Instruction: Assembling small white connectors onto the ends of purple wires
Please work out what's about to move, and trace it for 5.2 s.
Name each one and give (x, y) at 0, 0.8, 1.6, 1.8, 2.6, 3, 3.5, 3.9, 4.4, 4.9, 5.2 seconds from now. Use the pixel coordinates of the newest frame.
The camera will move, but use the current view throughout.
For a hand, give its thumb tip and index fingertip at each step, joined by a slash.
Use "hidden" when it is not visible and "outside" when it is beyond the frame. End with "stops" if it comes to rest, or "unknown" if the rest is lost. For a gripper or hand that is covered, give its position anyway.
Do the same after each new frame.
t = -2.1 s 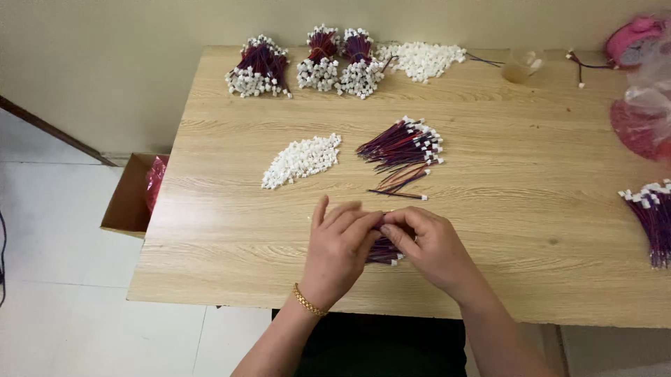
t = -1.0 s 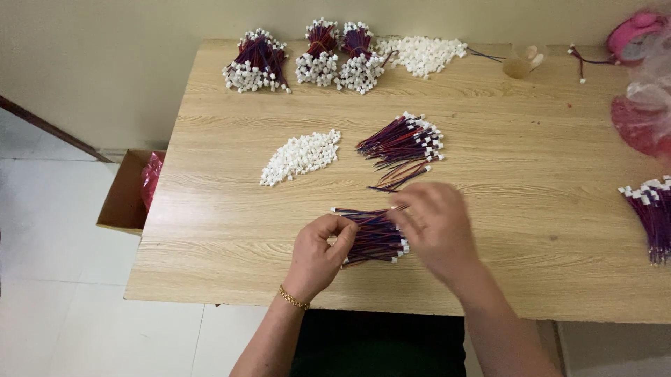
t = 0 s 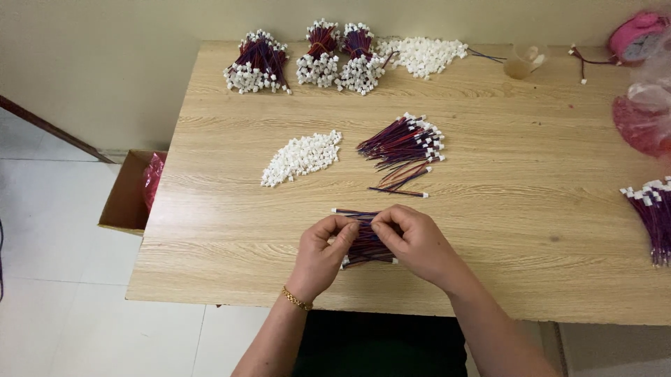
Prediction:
purple and red wire set with white plug: (366, 223) (376, 215) (370, 210) (370, 208) (368, 212) (367, 213) (368, 215) stops
small white connector: hidden hidden hidden hidden (351, 209) (353, 212) (357, 215) (359, 217) (359, 216) (362, 218) (357, 217)
left hand: (353, 226)/(359, 228) (310, 202)/(307, 193) (292, 181)/(292, 182) (316, 190)/(317, 183) (344, 209)/(350, 202) (346, 213)/(351, 204) (351, 216)/(355, 208) (354, 217)/(357, 212) (354, 217)/(357, 211) (360, 220)/(363, 214) (351, 218)/(355, 212)
right hand: (378, 225)/(374, 227) (378, 220)/(378, 221) (373, 212)/(373, 214) (373, 206)/(374, 209) (370, 215)/(371, 217) (371, 215)/(372, 218) (370, 217)/(374, 221) (372, 216)/(375, 221) (369, 218)/(371, 222) (368, 218)/(369, 222) (367, 219)/(365, 217)

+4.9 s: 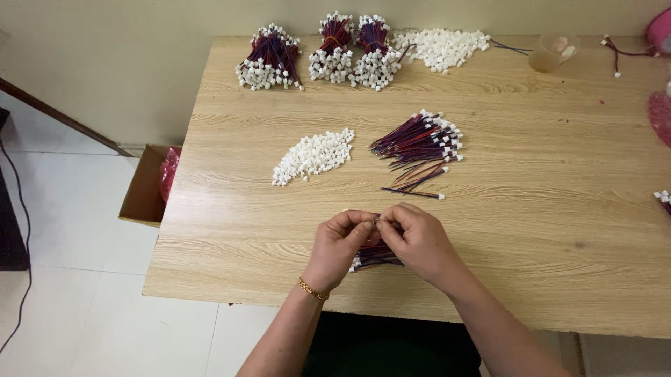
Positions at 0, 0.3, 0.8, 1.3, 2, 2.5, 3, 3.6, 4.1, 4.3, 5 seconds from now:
purple and red wire set with white plug: (413, 193) (413, 193) (413, 193) (413, 193) (413, 193) (413, 193) (413, 193) (421, 189) (400, 218) (394, 224) (380, 222)
left hand: (372, 224)/(376, 218) (363, 221)/(367, 216) (360, 218)/(365, 212) (362, 219)/(365, 212) (364, 221)/(369, 215) (366, 223)/(371, 218) (372, 225)/(375, 220) (355, 225)/(358, 217) (400, 225)/(400, 203) (397, 227)/(402, 224) (375, 228)/(377, 229)
right hand: (380, 222)/(382, 227) (379, 224)/(377, 222) (373, 230)/(373, 227) (375, 229)/(381, 231) (381, 222)/(386, 229) (382, 224)/(388, 227) (379, 225)/(385, 229) (434, 198)/(438, 194) (405, 225)/(402, 220) (401, 228)/(398, 224) (384, 224)/(386, 220)

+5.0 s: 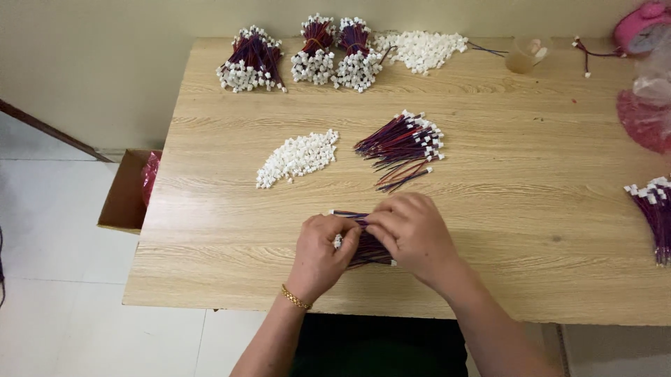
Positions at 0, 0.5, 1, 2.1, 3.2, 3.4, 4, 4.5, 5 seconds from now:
small white connector: hidden hidden hidden (289, 183) hidden hidden (351, 217) (356, 225) (358, 226)
left hand: (359, 230)/(362, 230) (360, 230)/(361, 218) (355, 225)/(359, 225) (295, 198)/(290, 193) (294, 193)/(295, 193) (314, 201)/(316, 196) (344, 218)/(352, 214) (348, 219)/(355, 218) (352, 222)/(356, 220)
right hand: (368, 226)/(371, 221) (371, 230)/(370, 230) (375, 227)/(373, 228) (376, 219)/(374, 220) (377, 225)/(377, 226) (375, 228)/(376, 228) (369, 231)/(371, 233) stops

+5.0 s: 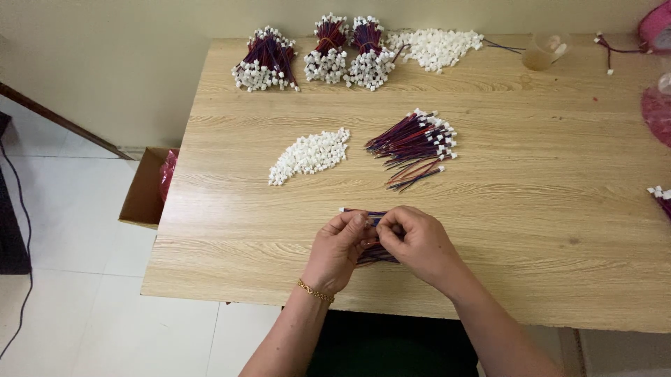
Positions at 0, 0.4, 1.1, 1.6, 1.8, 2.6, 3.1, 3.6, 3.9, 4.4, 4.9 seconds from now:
purple and red wire set with white plug: (376, 225) (373, 224) (365, 225) (372, 222) (373, 223) (372, 222) (364, 218) hidden hidden hidden hidden
purple and red wire set with white plug: hidden hidden hidden hidden hidden hidden hidden hidden (410, 172) (407, 182) (389, 216)
left hand: (362, 217)/(366, 215) (364, 216)/(366, 214) (354, 209)/(359, 207) (358, 211)/(361, 207) (358, 212)/(361, 208) (360, 214)/(362, 211) (355, 213)/(355, 208) (346, 221)/(349, 217) (350, 223)/(355, 218) (356, 217)/(354, 205) (386, 218)/(391, 212)
right hand: (380, 228)/(384, 231) (375, 227)/(378, 232) (367, 230)/(366, 228) (375, 222)/(380, 226) (377, 222)/(382, 227) (377, 221)/(381, 228) (367, 219)/(374, 218) (434, 171)/(439, 165) (428, 176)/(435, 170) (426, 190)/(428, 189) (393, 220)/(392, 214)

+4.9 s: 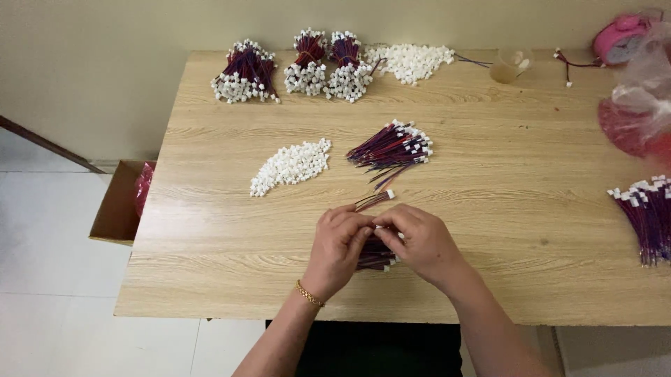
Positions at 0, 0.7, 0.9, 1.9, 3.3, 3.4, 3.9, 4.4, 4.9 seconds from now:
purple and red wire set with white plug: (373, 226) (304, 208) (306, 211) (378, 227) (356, 237) stops
bunch of purple wires with white connectors on both ends: (374, 250) (363, 247) (403, 243) (479, 214) stops
left hand: (370, 228)/(374, 222) (309, 202)/(315, 200) (311, 205)/(320, 202) (349, 240)/(355, 244) (352, 237)/(353, 237) (351, 236)/(352, 235) (348, 234)/(351, 232) (346, 233)/(351, 236) (346, 233)/(349, 239)
right hand: (377, 230)/(376, 225) (362, 267)/(361, 234) (400, 262)/(404, 231) (400, 208)/(399, 211) (362, 241)/(362, 245) (362, 241)/(362, 245) (364, 239)/(363, 245) (362, 238)/(364, 244) (362, 234)/(357, 231)

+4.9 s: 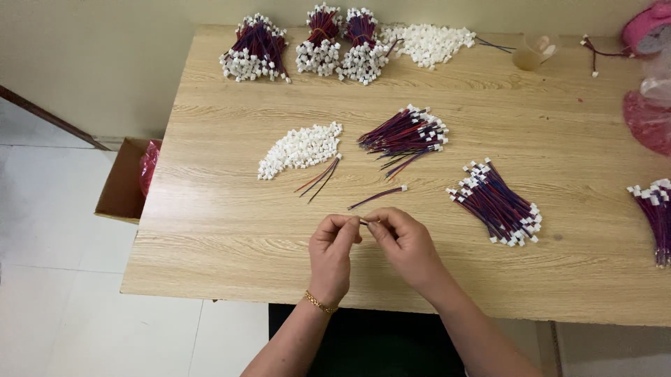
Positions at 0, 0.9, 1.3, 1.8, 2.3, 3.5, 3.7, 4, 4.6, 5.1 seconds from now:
small white connector: hidden hidden hidden (274, 187) hidden hidden hidden hidden (350, 221) (354, 225)
left hand: (355, 219)/(358, 225) (328, 205)/(331, 214) (270, 181)/(270, 175) (271, 190)/(273, 181) (275, 195)/(277, 194) (258, 203)/(264, 201) (260, 205)/(264, 203) (321, 207)/(329, 204) (343, 213)/(357, 214) (347, 217)/(358, 218)
right hand: (372, 221)/(367, 217) (371, 229)/(372, 232) (367, 232)/(369, 238) (368, 234)/(370, 239) (366, 232)/(367, 235) (367, 233)/(367, 235) (365, 234)/(365, 236) (366, 232)/(365, 234) (374, 230)/(374, 231) (369, 231)/(372, 233)

